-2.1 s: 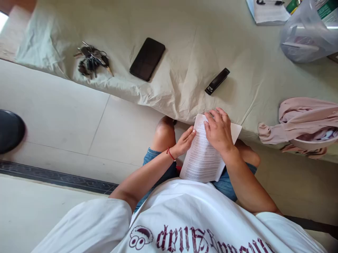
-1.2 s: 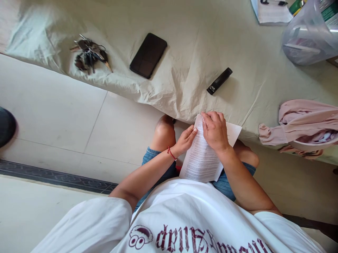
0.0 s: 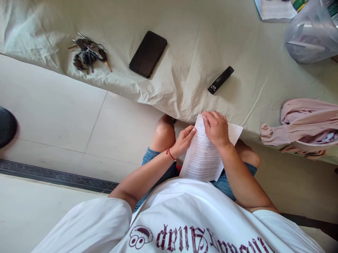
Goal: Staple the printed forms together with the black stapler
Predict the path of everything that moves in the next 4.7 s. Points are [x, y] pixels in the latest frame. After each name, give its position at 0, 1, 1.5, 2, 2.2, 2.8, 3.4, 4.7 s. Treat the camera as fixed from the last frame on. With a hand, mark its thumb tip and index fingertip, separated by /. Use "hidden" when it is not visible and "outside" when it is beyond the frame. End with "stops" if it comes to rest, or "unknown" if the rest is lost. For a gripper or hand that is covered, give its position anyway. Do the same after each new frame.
stack of printed forms: [208, 149] [209, 143] [208, 142] [210, 145] [209, 145] [208, 148] [211, 150] [217, 152]
black stapler: [221, 80] [221, 80] [221, 80] [217, 83] [216, 87] [214, 93] [212, 96] [212, 97]
left hand: [198, 128]/[198, 132] [197, 134]/[194, 142] [196, 133]/[191, 142] [196, 131]/[192, 141] [195, 131]/[189, 142] [194, 135]/[188, 144] [194, 136]/[191, 145] [194, 137]/[191, 146]
right hand: [203, 115]/[200, 116] [210, 106]/[209, 112] [213, 101]/[211, 103] [209, 68]/[218, 64] [206, 81]/[211, 76] [204, 91]/[205, 83] [202, 95]/[202, 86] [206, 94]/[201, 86]

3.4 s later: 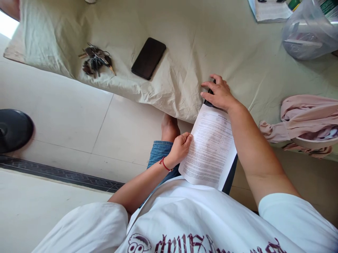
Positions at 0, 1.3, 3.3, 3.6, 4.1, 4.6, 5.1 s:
stack of printed forms: [210, 148] [215, 150] [206, 145] [209, 140] [215, 133] [222, 133] [223, 135]
black stapler: [210, 95] [210, 97] [219, 88] stops
left hand: [192, 134]/[190, 143] [193, 135]/[190, 144] [181, 137]/[180, 142] [187, 135]/[185, 140] [196, 140]/[196, 143] [194, 136]/[196, 141] [198, 138]/[196, 139]

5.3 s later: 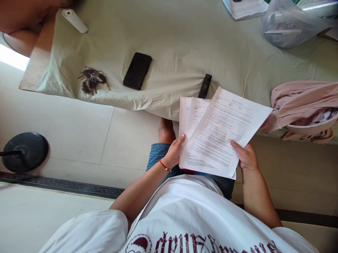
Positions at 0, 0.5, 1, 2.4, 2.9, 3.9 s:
stack of printed forms: [218, 132] [217, 129] [214, 130] [226, 137] [219, 135] [219, 133]
left hand: [186, 134]/[191, 139] [186, 134]/[190, 138] [188, 134]/[192, 139] [189, 131]/[197, 137] [194, 137]/[196, 137] [206, 148]/[204, 144]
right hand: [229, 140]/[230, 134] [232, 136]/[234, 133] [228, 138]/[229, 129] [251, 145]/[250, 138] [240, 142]/[238, 139] [225, 144]/[225, 138]

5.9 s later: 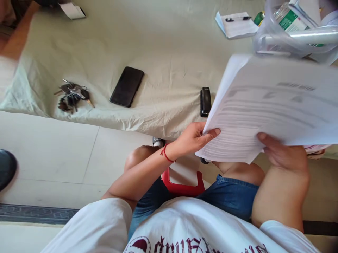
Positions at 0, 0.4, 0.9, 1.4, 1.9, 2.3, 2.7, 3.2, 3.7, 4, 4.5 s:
stack of printed forms: [261, 107] [223, 163] [223, 163] [222, 161] [219, 160] [218, 159] [212, 152] [212, 149] [212, 152] [211, 153] [210, 155]
black stapler: [205, 102] [205, 102] [205, 102] [205, 102] [205, 102] [205, 102] [205, 102] [205, 102] [204, 109] stops
left hand: [221, 132]/[220, 131] [209, 132]/[212, 138] [212, 136]/[213, 142] [210, 132]/[214, 146] [204, 129]/[202, 138] [202, 131]/[203, 139] [199, 127]/[200, 133] [201, 128]/[201, 133] [200, 132]/[201, 139] stops
right hand: [253, 133]/[265, 117] [248, 141]/[259, 130] [210, 122]/[206, 121] [207, 125]/[204, 129] [208, 123]/[208, 129] [210, 118]/[213, 125] [215, 108]/[212, 105] [207, 104]/[201, 95] [202, 105]/[200, 100] [199, 106]/[196, 97] [200, 107]/[197, 97]

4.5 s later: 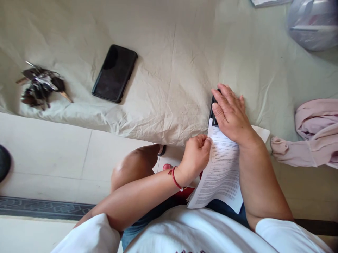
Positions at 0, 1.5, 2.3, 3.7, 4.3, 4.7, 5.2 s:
stack of printed forms: [223, 167] [223, 165] [227, 159] [240, 124] [245, 125] [264, 117] [258, 128]
left hand: [210, 137]/[213, 147] [211, 137]/[212, 146] [216, 138]/[216, 144] [215, 134]/[214, 133] [209, 130]/[213, 134] [207, 129]/[211, 133] [208, 130]/[209, 135]
right hand: [212, 105]/[208, 90] [226, 114]/[220, 102] [234, 130]/[232, 132] [261, 117]/[262, 100] [266, 114]/[268, 102] [294, 111]/[304, 99] [286, 114]/[287, 101]

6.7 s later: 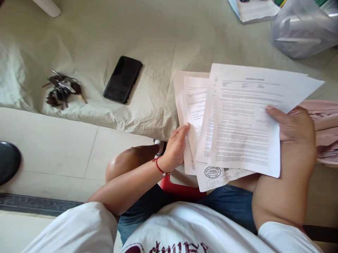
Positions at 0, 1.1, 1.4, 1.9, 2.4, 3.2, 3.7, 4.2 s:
stack of printed forms: [238, 125] [238, 125] [242, 125] [226, 127] [210, 98] [303, 90] [288, 131] [276, 79]
left hand: [193, 121]/[197, 125] [198, 126]/[199, 126] [197, 124]/[198, 126] [205, 130]/[206, 125] [213, 129]/[213, 123] [233, 128]/[221, 131] [219, 132]/[214, 111] unknown
right hand: [262, 110]/[269, 100] [274, 106]/[278, 97] [278, 104]/[282, 95] [249, 105]/[250, 101] [250, 108]/[243, 100] [305, 108]/[312, 103] unknown

